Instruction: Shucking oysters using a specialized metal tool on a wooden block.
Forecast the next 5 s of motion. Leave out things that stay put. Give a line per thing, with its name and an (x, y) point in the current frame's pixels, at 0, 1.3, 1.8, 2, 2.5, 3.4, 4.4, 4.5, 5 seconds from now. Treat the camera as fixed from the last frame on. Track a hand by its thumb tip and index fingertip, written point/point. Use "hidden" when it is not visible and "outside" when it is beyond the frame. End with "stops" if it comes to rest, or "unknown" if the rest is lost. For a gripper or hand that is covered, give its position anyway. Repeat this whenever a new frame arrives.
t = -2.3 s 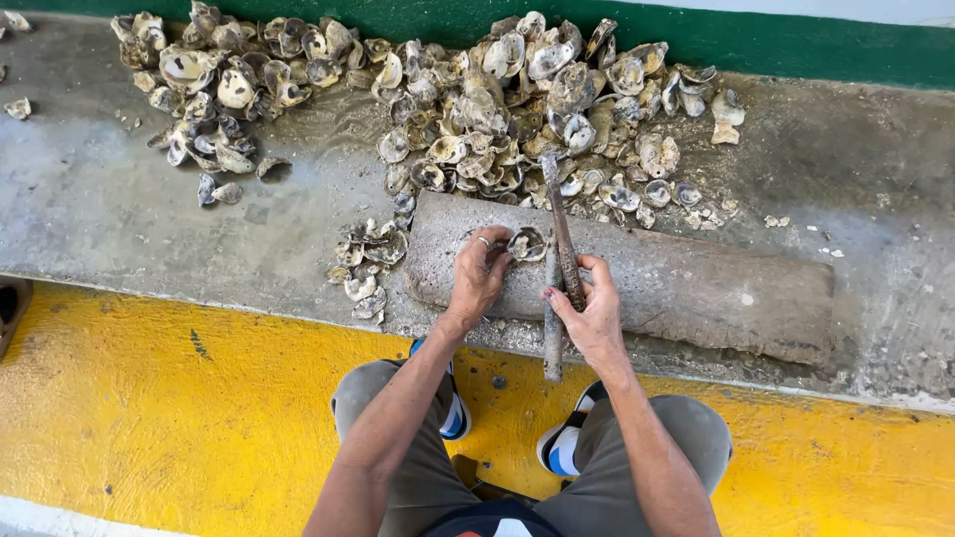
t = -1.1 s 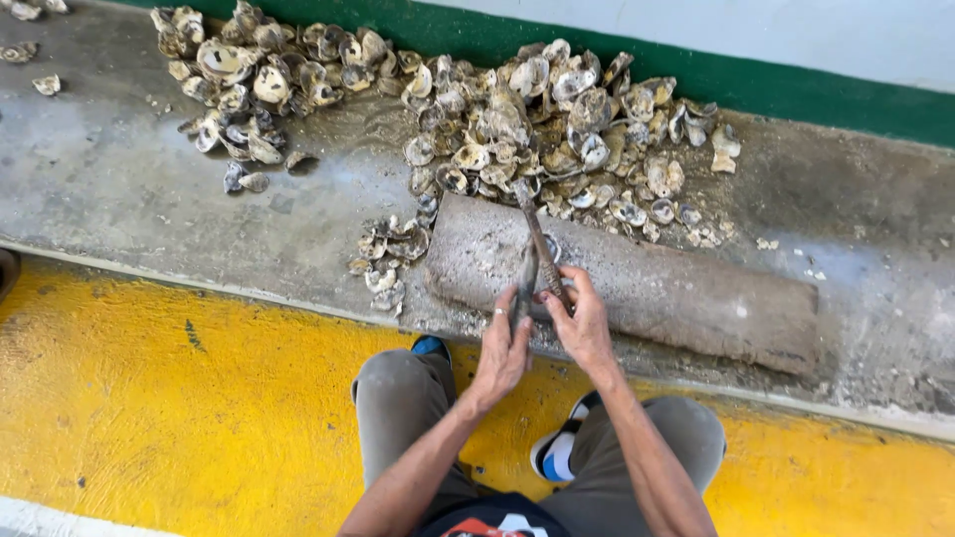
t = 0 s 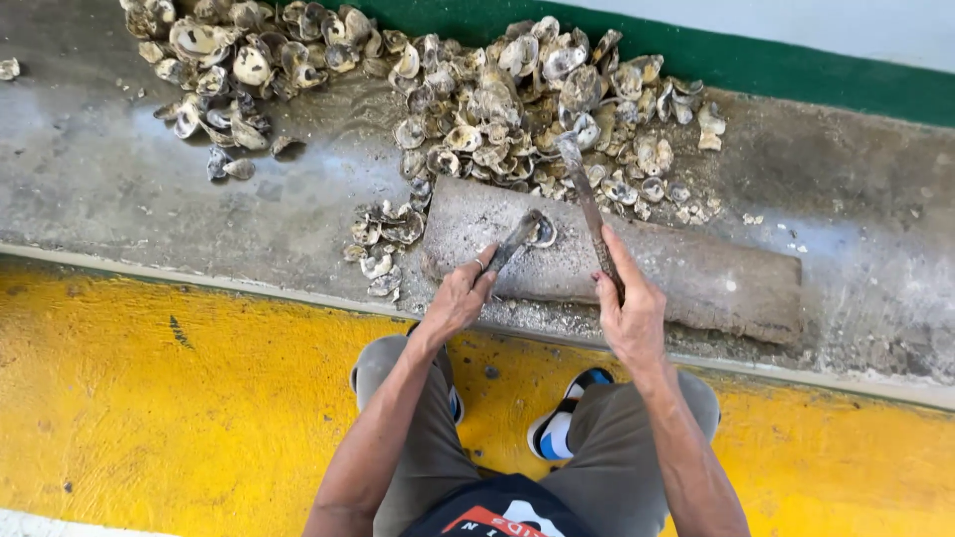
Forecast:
rusty metal hammer: (591, 216) (565, 219) (563, 218) (561, 219) (587, 212) (569, 216) stops
gray metal punch bar: (500, 258) (564, 288) (562, 293) (562, 292) (573, 281) (560, 283) stops
white-rimmed oyster shell: (539, 231) (539, 231) (542, 226) (549, 220) (518, 220) (388, 183) hidden hidden hidden
dark brownish oyster shell: hidden hidden hidden hidden hidden hidden (439, 144) (447, 148) (460, 178)
left hand: (491, 274)/(492, 243) (515, 238)/(514, 228) (539, 224)/(534, 222) (535, 215)/(531, 216) (511, 216)/(505, 212) (381, 182)/(387, 184) (430, 136)/(429, 134) (438, 150)/(439, 148) (448, 177)/(447, 176)
right hand: (599, 273)/(611, 230) (553, 274)/(574, 231) (553, 278)/(574, 233) (552, 280)/(577, 232) (568, 267)/(592, 231) (550, 268)/(577, 232) stops

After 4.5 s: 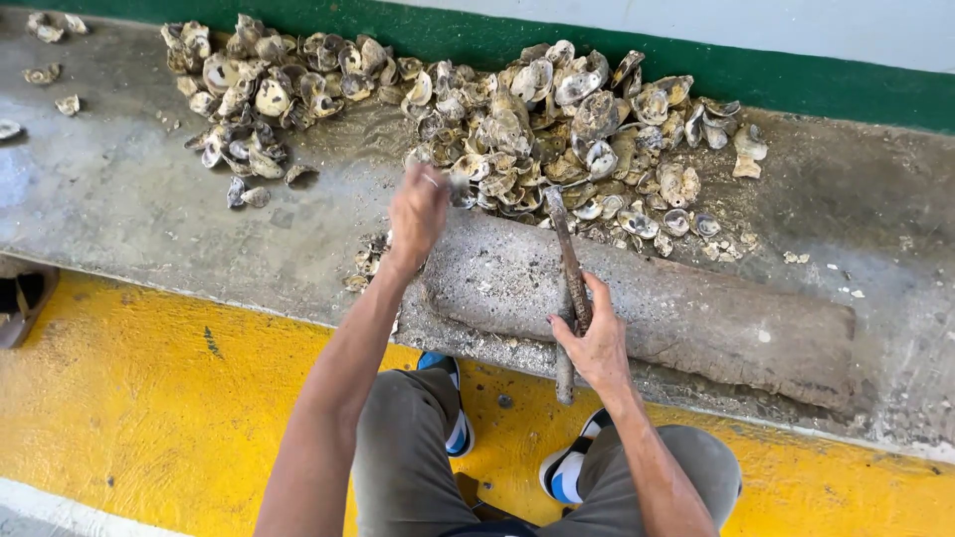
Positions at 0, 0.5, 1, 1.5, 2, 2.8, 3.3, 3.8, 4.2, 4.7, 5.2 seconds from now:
rusty metal hammer: (569, 258) (573, 260) (604, 247) (567, 256) (568, 270) (571, 268) (566, 277) (565, 268) (562, 283) stops
gray metal punch bar: (564, 337) (569, 333) (585, 330) (558, 328) (566, 348) (565, 343) (567, 363) (559, 341) (564, 365) (556, 342) (562, 356)
dark brownish oyster shell: (452, 180) (467, 211) (522, 271) (526, 272) stops
left hand: (442, 182)/(443, 181) (454, 210)/(453, 209) (508, 267)/(501, 270) (511, 269)/(504, 273) (513, 271)/(503, 277) (515, 274)/(505, 276) (514, 273)/(502, 274) (511, 274)/(501, 275) (513, 275)/(502, 272) stops
right hand: (552, 319)/(583, 275) (556, 319)/(587, 277) (579, 313)/(610, 274) (550, 316)/(577, 274) (557, 331)/(581, 287) (558, 327)/(581, 287) (556, 337)/(574, 297) (552, 323)/(574, 286) (554, 340)/(573, 297) (550, 325)/(574, 285) (553, 339)/(575, 295)

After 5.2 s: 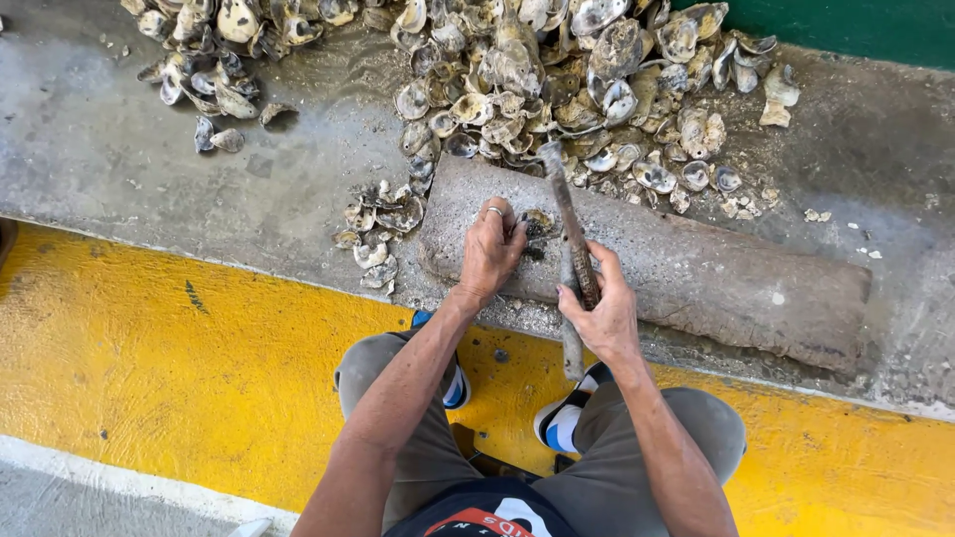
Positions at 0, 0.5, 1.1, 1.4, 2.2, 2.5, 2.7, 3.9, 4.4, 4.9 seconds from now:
rusty metal hammer: (571, 225) (583, 222) (576, 229) (603, 216) (573, 215) (579, 218) (569, 223) (582, 220) (610, 213) (580, 221)
gray metal punch bar: (570, 309) (572, 302) (570, 309) (587, 299) (567, 293) (574, 299) (569, 300) (589, 298) (598, 294) (586, 298)
dark brownish oyster shell: (537, 225) (540, 226) (530, 199) (521, 211) (535, 220) (539, 226) (539, 224) (548, 228) (527, 213) (536, 225)
left hand: (523, 226)/(506, 223) (526, 223)/(511, 222) (517, 206)/(512, 198) (515, 210)/(512, 214) (519, 220)/(512, 220) (525, 227)/(517, 222) (524, 226)/(515, 219) (536, 230)/(541, 216) (510, 219)/(511, 219) (529, 225)/(521, 219)
right hand: (560, 291)/(586, 245) (566, 282)/(591, 241) (564, 288)/(583, 248) (583, 278)/(605, 242) (561, 275)/(583, 238) (568, 279)/(595, 235) (564, 284)/(585, 240) (577, 281)/(604, 235) (591, 276)/(620, 236) (573, 280)/(599, 235)

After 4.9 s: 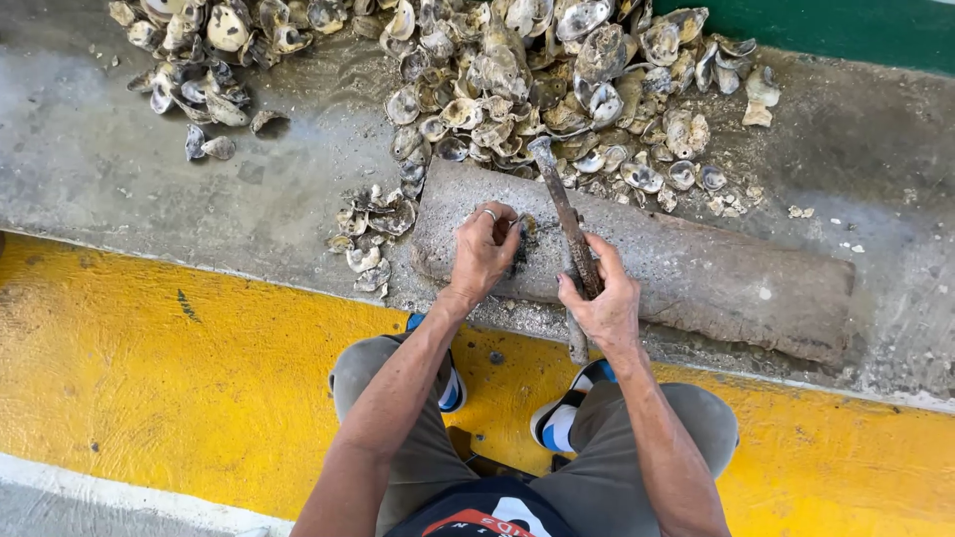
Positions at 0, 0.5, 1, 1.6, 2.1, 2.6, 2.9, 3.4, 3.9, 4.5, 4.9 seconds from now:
rusty metal hammer: (569, 221) (548, 228) (544, 238) (535, 218) (557, 237) (590, 238) (569, 247) (559, 240) (591, 233) (575, 237) (580, 225)
gray metal punch bar: (576, 295) (567, 290) (564, 292) (548, 294) (520, 275) (521, 269) (524, 267) (522, 268) (520, 267) (526, 269) (566, 295)
left hand: (518, 225)/(511, 220) (517, 226)/(513, 220) (518, 223)/(512, 209) (542, 307)/(530, 271) (513, 289)/(514, 263) (509, 286)/(511, 259) (511, 291)/(515, 261) (508, 291)/(514, 263) (507, 290)/(509, 262) (514, 291)/(517, 264) (559, 306)/(547, 266)
right hand: (563, 278)/(587, 234) (551, 281)/(570, 239) (548, 282)/(565, 239) (537, 277)/(558, 237) (572, 296)/(581, 254) (600, 297)/(615, 254) (584, 299)/(589, 258) (580, 303)/(586, 262) (603, 298)/(616, 259) (585, 288)/(589, 250) (561, 279)/(587, 243)

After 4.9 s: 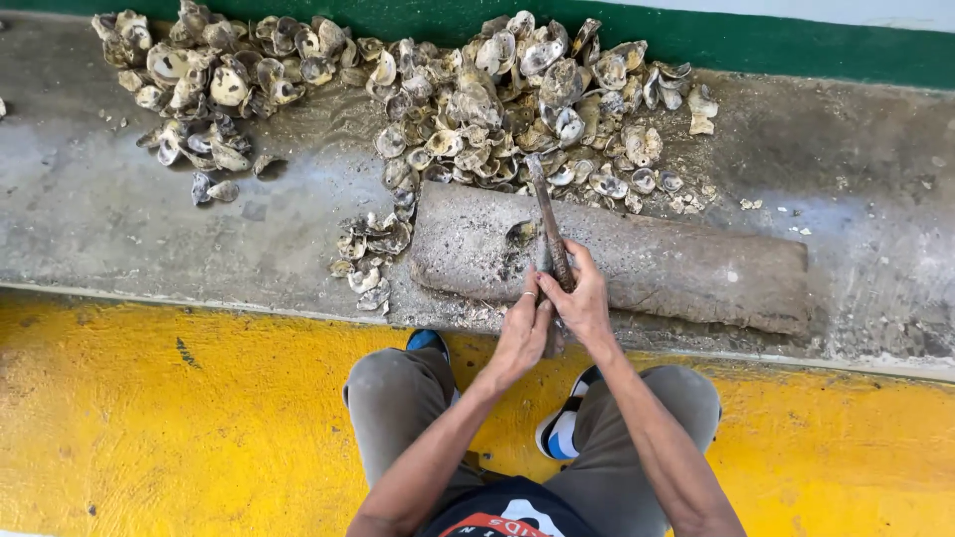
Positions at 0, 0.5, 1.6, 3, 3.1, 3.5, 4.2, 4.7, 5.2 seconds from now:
rusty metal hammer: (551, 225) (536, 227) (535, 236) (580, 206) (587, 200) (591, 203) (591, 204) (595, 197) (589, 202)
gray metal punch bar: (546, 289) (542, 290) (548, 296) (575, 293) (578, 289) (582, 292) (576, 293) stops
left hand: (541, 299)/(526, 267) (512, 236)/(509, 225) (527, 235)/(528, 231) (509, 216)/(526, 184) (514, 222)/(530, 183) (511, 221)/(525, 189) (509, 214)/(520, 194) stops
right hand: (540, 274)/(559, 241) (532, 279)/(550, 240) (537, 289)/(555, 245) (569, 276)/(578, 241) (572, 270)/(585, 235) (576, 274)/(586, 240) (565, 279)/(583, 240) stops

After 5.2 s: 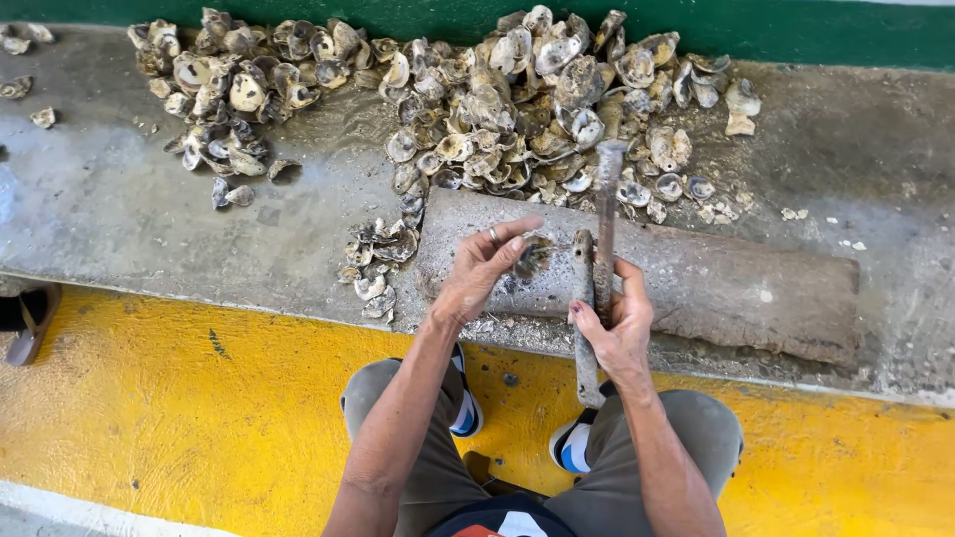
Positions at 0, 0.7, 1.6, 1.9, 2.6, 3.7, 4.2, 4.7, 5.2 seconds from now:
rusty metal hammer: (604, 227) (613, 230) (577, 240) (575, 238) (574, 236) (593, 228) (579, 232) (563, 236) (569, 244)
gray metal punch bar: (583, 318) (590, 316) (571, 324) (570, 323) (569, 317) (584, 309) (578, 310) (572, 311) (540, 291)
dark brownish oyster shell: (530, 254) (490, 241) (260, 139) hidden hidden hidden hidden hidden hidden
small gray oyster shell: hidden hidden hidden hidden (399, 179) (540, 237) (538, 235) (544, 240) (544, 240)
left hand: (519, 243)/(531, 225) (505, 251)/(501, 217) (233, 132)/(221, 117) (360, 147)/(359, 141) (410, 188)/(393, 171) (536, 235)/(533, 231) (538, 238)/(533, 232) (537, 268)/(527, 244) (532, 309)/(532, 281)

